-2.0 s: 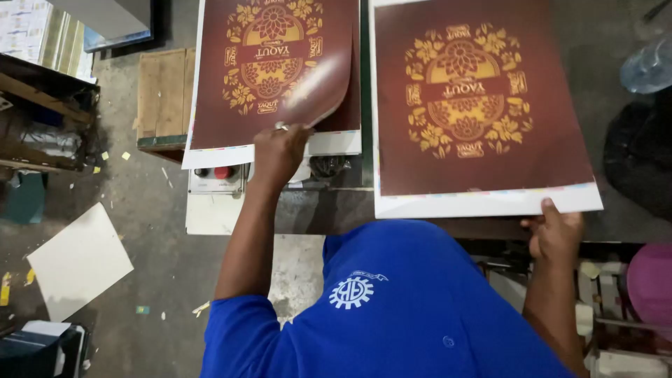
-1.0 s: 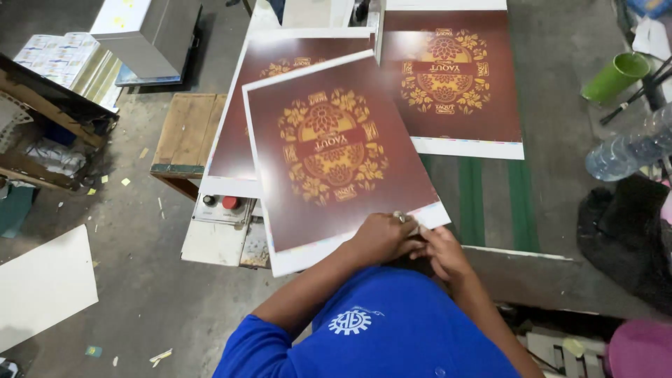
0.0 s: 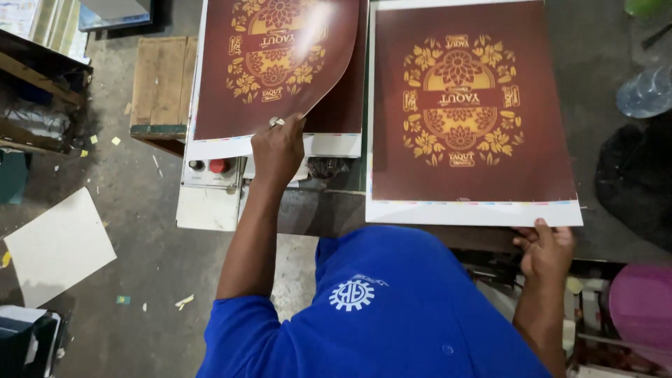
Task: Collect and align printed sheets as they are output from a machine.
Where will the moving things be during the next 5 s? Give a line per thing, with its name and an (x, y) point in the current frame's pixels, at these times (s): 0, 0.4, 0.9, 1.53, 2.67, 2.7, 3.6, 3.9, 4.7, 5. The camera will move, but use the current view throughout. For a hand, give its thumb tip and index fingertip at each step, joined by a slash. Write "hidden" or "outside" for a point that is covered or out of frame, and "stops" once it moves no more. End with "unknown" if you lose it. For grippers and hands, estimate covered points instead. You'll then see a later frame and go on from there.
maroon and gold printed sheet: (463, 103) (460, 58) outside outside outside outside hidden hidden hidden hidden
maroon and gold printed sheet: (278, 44) (290, 60) (324, 84) (457, 98) (455, 26) stops
maroon and gold printed sheet: (341, 105) (341, 105) (341, 105) (341, 105) (258, 90) (262, 92) (446, 116) (469, 126) outside outside
maroon and gold printed sheet: hidden hidden hidden hidden (200, 78) (200, 78) (200, 78) (259, 44) (281, 69) (330, 86)
left hand: (302, 122)/(300, 118) (319, 138)/(319, 131) (416, 188)/(410, 178) (329, 158)/(323, 123) (361, 169)/(359, 161) (369, 171)/(367, 163) (334, 161)/(328, 132) (299, 121)/(299, 120) (345, 156)/(339, 151) (422, 205)/(416, 198)
right hand: (539, 220)/(543, 211) (529, 165)/(526, 159) (430, 188)/(421, 179) (543, 209)/(544, 202) (480, 175)/(481, 167) (469, 179)/(467, 167) (543, 207)/(546, 199) (554, 224)/(559, 215) (495, 174)/(486, 167) (441, 185)/(427, 189)

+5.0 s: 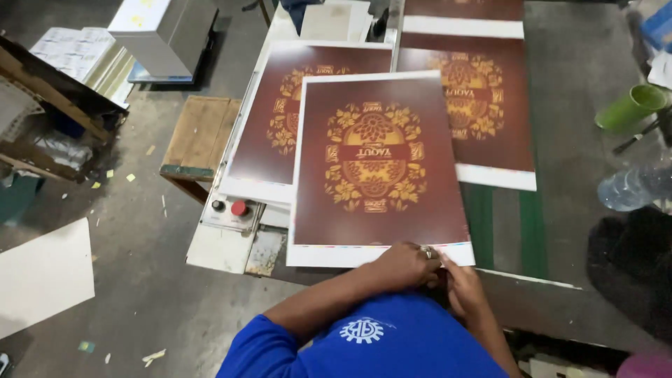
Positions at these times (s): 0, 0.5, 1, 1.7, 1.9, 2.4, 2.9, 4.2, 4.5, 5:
maroon and gold printed sheet: (374, 158) (440, 173) (480, 201) (474, 120) (474, 120) (474, 120) (474, 120) hidden hidden hidden
maroon and gold printed sheet: (275, 116) (275, 116) (344, 120) (374, 130) (377, 156) (440, 169) (482, 193) (466, 91) (466, 91) hidden
maroon and gold printed sheet: hidden hidden hidden (274, 122) (274, 122) (274, 122) (328, 117) (384, 162) (445, 167) (487, 184)
maroon and gold printed sheet: hidden hidden hidden hidden hidden hidden hidden (286, 119) (286, 119) (331, 116)
left hand: (432, 275)/(427, 267) (355, 223)/(351, 190) (337, 192)/(340, 192) (365, 225)/(366, 213) (416, 258)/(408, 252) (358, 222)/(356, 187) (336, 203)/(339, 200) (401, 246)/(400, 241) (357, 220)/(357, 178) (343, 184)/(343, 181)
right hand: (447, 261)/(433, 263) (532, 282)/(536, 270) (557, 323)/(563, 314) (501, 249)/(502, 242) (434, 265)/(426, 256) (523, 271)/(524, 264) (565, 310)/(567, 304) (465, 258)/(460, 251) (527, 277)/(527, 267) (556, 312)/(556, 303)

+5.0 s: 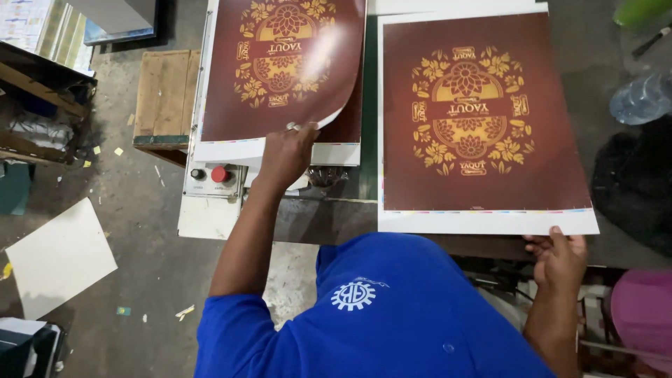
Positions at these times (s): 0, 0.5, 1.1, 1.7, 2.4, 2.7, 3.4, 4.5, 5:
maroon and gold printed sheet: (469, 111) (452, 60) outside outside hidden hidden hidden hidden hidden
maroon and gold printed sheet: (286, 53) (297, 64) (363, 101) (460, 111) (466, 84) (463, 47) (463, 47) hidden hidden
maroon and gold printed sheet: hidden hidden (224, 64) (224, 64) (302, 69) (292, 66) (410, 97) (452, 78) outside
maroon and gold printed sheet: hidden hidden hidden hidden hidden (220, 73) (220, 73) (294, 71) (304, 93)
left hand: (316, 133)/(315, 130) (331, 152)/(331, 140) (393, 189)/(394, 185) (332, 156)/(333, 141) (332, 157)/(336, 144) (344, 162)/(345, 148) (357, 148)/(356, 144) (324, 147)/(328, 136) (389, 191)/(385, 181)
right hand: (555, 227)/(555, 218) (527, 173)/(527, 166) (468, 192)/(461, 189) (554, 220)/(553, 216) (542, 185)/(537, 182) (527, 179)/(532, 169) (508, 197)/(512, 186) (531, 175)/(535, 167) (446, 187)/(441, 173)

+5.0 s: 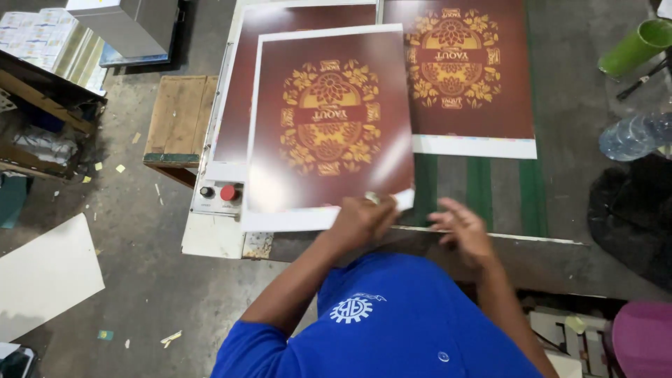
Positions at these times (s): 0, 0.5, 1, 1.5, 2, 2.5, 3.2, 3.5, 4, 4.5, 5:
maroon and gold printed sheet: (331, 118) (404, 131) (468, 148) (451, 115) (439, 46) (439, 46) (439, 46) (439, 46) (439, 46) (439, 46) hidden
maroon and gold printed sheet: (239, 89) (239, 89) (292, 85) (306, 99) hidden (395, 147) (480, 155) (483, 125) (459, 45) outside outside
maroon and gold printed sheet: hidden hidden hidden (208, 109) (208, 109) (208, 109) (288, 87) (319, 79) (295, 25) outside (351, 40)
left hand: (396, 214)/(392, 205) (366, 187)/(361, 174) (343, 180)/(346, 164) (320, 164)/(317, 166) (411, 220)/(406, 209) (357, 174)/(354, 174) (320, 151)/(319, 153) (328, 162)/(321, 166) (327, 180)/(323, 171) (297, 164)/(299, 157) (400, 196)/(396, 172)
right hand: (449, 214)/(444, 200) (506, 227)/(515, 209) (563, 261)/(578, 245) (537, 212)/(542, 198) (451, 220)/(449, 204) (504, 230)/(505, 221) (572, 265)/(579, 257) (567, 242)/(570, 234) (534, 171)/(536, 163) (502, 120)/(517, 115) (439, 186)/(430, 188)

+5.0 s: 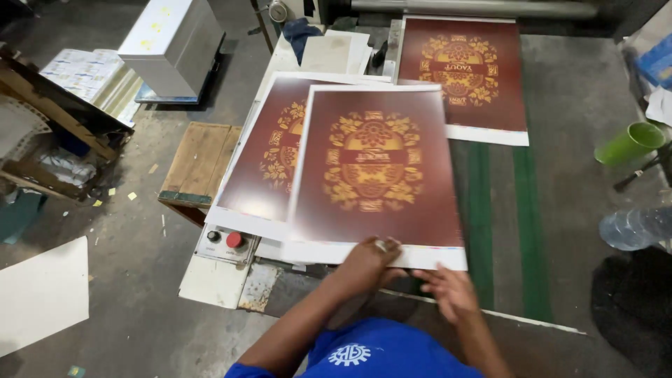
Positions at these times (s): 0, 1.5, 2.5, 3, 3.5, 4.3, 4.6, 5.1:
maroon and gold printed sheet: (373, 160) (449, 104) (449, 104) hidden hidden hidden hidden hidden
maroon and gold printed sheet: (269, 147) (314, 173) (463, 209) (448, 155) (449, 111) stops
maroon and gold printed sheet: hidden (309, 143) (309, 143) (309, 143) (308, 149) (462, 210) (454, 199) (444, 126)
left hand: (401, 278)/(400, 252) (357, 266)/(357, 258) (339, 249)/(331, 210) (335, 249)/(333, 223) (337, 226)/(340, 220) (327, 245)/(327, 217) (317, 228)/(320, 218) (327, 233)/(322, 233)
right hand: (440, 265)/(431, 266) (450, 260)/(443, 254) (553, 331)/(560, 321) (520, 236)/(519, 231) (452, 259)/(449, 249) (539, 322)/(542, 313) (516, 304)/(521, 293) (499, 232)/(491, 229)

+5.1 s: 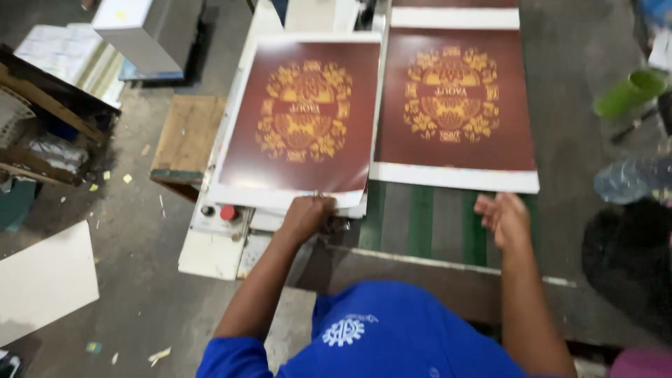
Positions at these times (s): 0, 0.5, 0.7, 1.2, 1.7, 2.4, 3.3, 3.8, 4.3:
maroon and gold printed sheet: (302, 110) (342, 140) (374, 151) (467, 179) (455, 138) (456, 68) stops
maroon and gold printed sheet: hidden (242, 126) (242, 126) (242, 126) (317, 120) (341, 142) (465, 174) (450, 122) (449, 83)
maroon and gold printed sheet: hidden hidden hidden hidden hidden (247, 122) (306, 112) (302, 119) (340, 153)
left hand: (331, 206)/(326, 206) (409, 253)/(403, 232) (381, 233)/(384, 225) (334, 223)/(332, 189) (333, 212)/(326, 210) (393, 235)/(392, 220) (322, 194)/(324, 186) (314, 206)/(318, 197) (412, 247)/(407, 232)
right hand: (500, 195)/(493, 193) (420, 234)/(414, 238) (455, 240)/(456, 233) (548, 291)/(559, 278) (520, 227)/(525, 220) (411, 249)/(404, 236) (539, 289)/(545, 279) (508, 212)/(504, 211) (422, 243)/(411, 236)

